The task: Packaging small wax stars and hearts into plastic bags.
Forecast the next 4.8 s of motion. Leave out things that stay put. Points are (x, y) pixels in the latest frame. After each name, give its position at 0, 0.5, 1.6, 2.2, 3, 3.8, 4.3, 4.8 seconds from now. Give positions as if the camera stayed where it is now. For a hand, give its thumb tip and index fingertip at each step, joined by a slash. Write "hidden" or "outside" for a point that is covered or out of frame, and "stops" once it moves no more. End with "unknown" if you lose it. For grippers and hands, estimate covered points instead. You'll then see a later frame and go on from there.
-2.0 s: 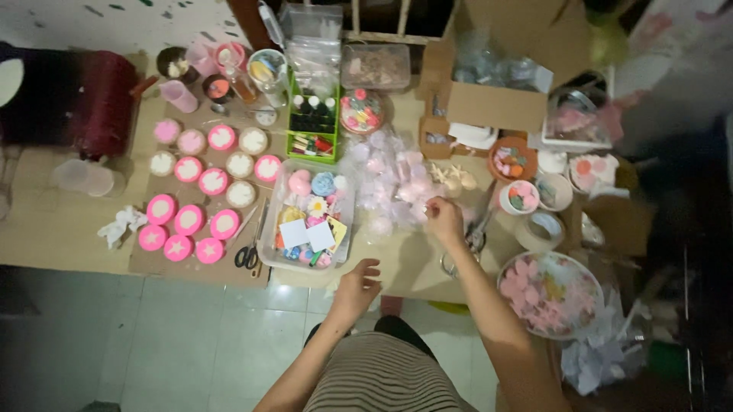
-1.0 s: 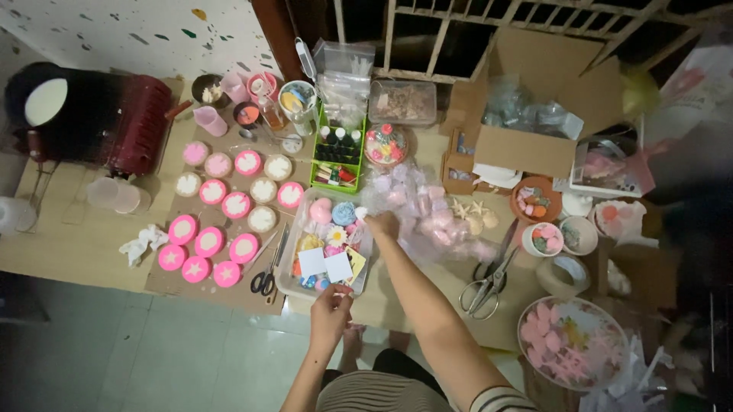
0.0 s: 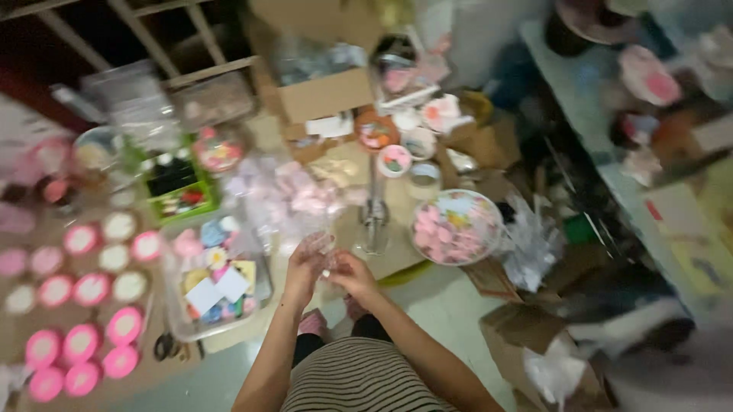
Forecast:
clear bubble wrap piece: (320, 248) (387, 267) (411, 252) (394, 244) (380, 255) (361, 299) (354, 280) (353, 265)
pink wax starfish: hidden hidden (425, 252) (397, 253) (380, 258) (363, 277) (357, 272) (352, 265)
left hand: (323, 255)/(325, 232) (382, 263)/(387, 245) (410, 280)/(417, 232) (392, 286)/(395, 230) (378, 270)/(386, 244) (361, 290)/(361, 238) (351, 269)/(365, 249) (347, 273)/(358, 252)
right hand: (332, 275)/(330, 261) (464, 263)/(475, 254) (431, 271)/(450, 252) (396, 275)/(421, 256) (385, 284)/(403, 265) (386, 288)/(381, 289) (365, 310)/(365, 296) (362, 268)/(365, 259)

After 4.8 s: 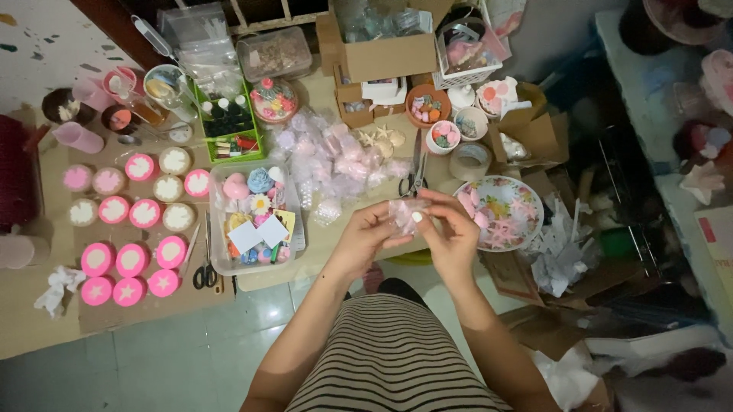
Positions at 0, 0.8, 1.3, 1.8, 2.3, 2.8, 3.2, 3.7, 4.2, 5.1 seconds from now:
clear bubble wrap piece: (407, 216) (382, 204) (338, 194) (323, 200) (339, 210) (402, 230) (411, 233) (405, 235) (423, 240) (411, 272)
pink wax starfish: (405, 216) (383, 203) (337, 194) (323, 200) (339, 210) (400, 230) (409, 233) (403, 234) (418, 236) (409, 267)
left hand: (398, 224)/(411, 207) (374, 206)/(380, 191) (323, 202)/(324, 186) (308, 206)/(303, 204) (323, 210)/(322, 196) (388, 221)/(401, 207) (400, 227)/(415, 215) (395, 217)/(412, 215) (412, 251)/(424, 226) (402, 279)/(415, 242)
right hand: (416, 219)/(421, 211) (399, 200)/(408, 191) (367, 282)/(369, 287) (363, 278)/(363, 280) (368, 260)/(373, 254) (434, 259)/(445, 254) (425, 242)/(434, 226) (423, 238)/(435, 222) (435, 214)/(441, 205) (406, 257)/(392, 255)

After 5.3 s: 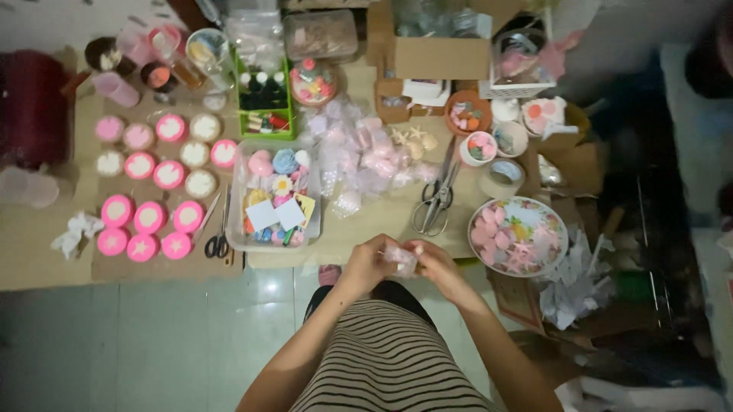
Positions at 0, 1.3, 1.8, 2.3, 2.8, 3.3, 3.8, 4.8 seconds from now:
clear bubble wrap piece: hidden (349, 168) (406, 239) (460, 257) (441, 276) (461, 273) (520, 256) (491, 242)
pink wax starfish: hidden hidden hidden hidden hidden hidden (539, 262) (489, 254)
left hand: (396, 266)/(398, 249) (290, 247)/(293, 247) (399, 219)/(401, 214) (459, 255)/(459, 247) (438, 257)/(438, 250) (460, 258)/(460, 246) (516, 268)/(527, 242) (469, 257)/(495, 233)
right hand: (417, 253)/(406, 248) (347, 165)/(346, 158) (424, 241)/(425, 238) (464, 270)/(470, 269) (571, 250)/(581, 237) (573, 247)/(583, 242) (552, 276)/(568, 258) (493, 268)/(512, 256)

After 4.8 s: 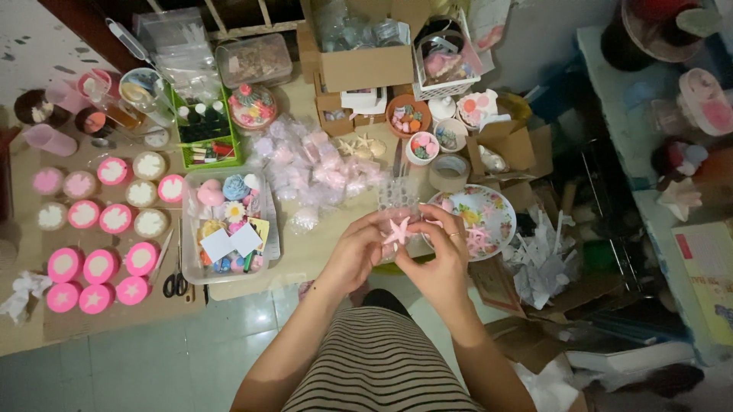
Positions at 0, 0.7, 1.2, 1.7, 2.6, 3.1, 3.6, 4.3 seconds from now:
clear bubble wrap piece: (397, 220) (381, 250) (373, 249) (364, 233) (296, 253) (229, 249) (248, 246) (305, 258)
pink wax starfish: (397, 232) (384, 233) (374, 235) (364, 229) (296, 253) (229, 249) (248, 246) (306, 256)
left hand: (381, 239)/(403, 212) (379, 245)/(386, 213) (357, 238)/(378, 216) (354, 237)/(371, 213) (282, 256)/(283, 246) (212, 247)/(212, 242) (226, 242)/(240, 233) (294, 251)/(317, 239)
right hand: (402, 245)/(413, 229) (398, 218)/(404, 195) (390, 254)/(388, 246) (371, 256)/(369, 248) (341, 268)/(340, 270) (316, 287)/(314, 290) (288, 315)/(298, 307) (306, 267)/(318, 261)

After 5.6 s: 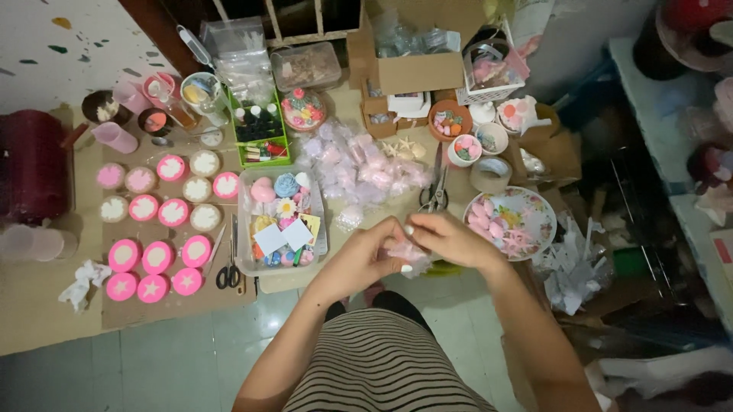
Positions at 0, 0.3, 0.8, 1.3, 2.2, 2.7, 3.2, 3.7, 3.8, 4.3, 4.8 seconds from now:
clear bubble wrap piece: (410, 256) (404, 264) (384, 258) (363, 167) (364, 165) hidden hidden hidden hidden hidden hidden
pink wax starfish: (408, 254) (402, 262) (384, 258) (363, 167) (364, 165) hidden hidden hidden hidden hidden hidden
clear bubble wrap piece: hidden hidden hidden hidden hidden (339, 213) (403, 249) (402, 251) (407, 251) (422, 255) (458, 218)
pink wax starfish: hidden hidden hidden hidden hidden hidden hidden hidden hidden (532, 214) (474, 221)
left hand: (404, 266)/(398, 243) (398, 271)/(394, 251) (381, 266)/(387, 250) (329, 243)/(311, 229) (272, 278)/(266, 273) (305, 251)/(301, 243) (398, 246)/(400, 242) (404, 252)/(405, 239) (408, 253)/(411, 236) (422, 250)/(408, 219) (456, 233)/(458, 217)
right hand: (413, 232)/(413, 232) (407, 254)/(399, 251) (392, 254)/(383, 241) (365, 174)/(361, 166) (332, 216)/(325, 198) (345, 212)/(340, 204) (429, 230)/(429, 227) (526, 218)/(539, 213) (523, 220)/(536, 212) (524, 213)/(539, 209) (481, 232)/(493, 200)

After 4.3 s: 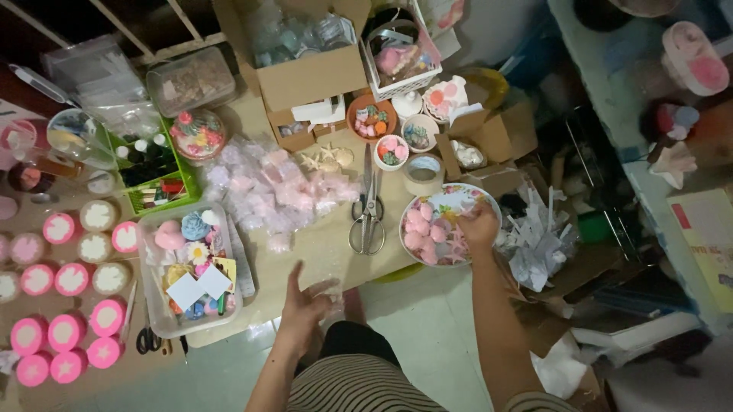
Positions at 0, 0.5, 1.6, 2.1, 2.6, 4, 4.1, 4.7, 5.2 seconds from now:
clear bubble wrap piece: (329, 304) (333, 283) (258, 337) (274, 331) (265, 331) (257, 353) (263, 348) (268, 334) (284, 309)
pink wax starfish: (467, 213) (343, 292) (267, 340) (276, 335) (287, 333) (291, 346) (310, 327) (309, 317) (299, 326)
left hand: (327, 301)/(311, 263) (330, 304)/(334, 280) (254, 346)/(262, 328) (273, 348)/(275, 331) (275, 357)/(273, 340) (284, 372)/(279, 331) (288, 370)/(279, 329) (261, 334)/(269, 320) (295, 351)/(287, 332)
right hand: (459, 213)/(474, 206) (348, 309)/(346, 277) (293, 346)/(291, 336) (311, 323)/(309, 319) (307, 315)/(305, 306) (320, 339)/(311, 327) (330, 322)/(323, 316) (333, 321)/(327, 310) (321, 338)/(320, 320)

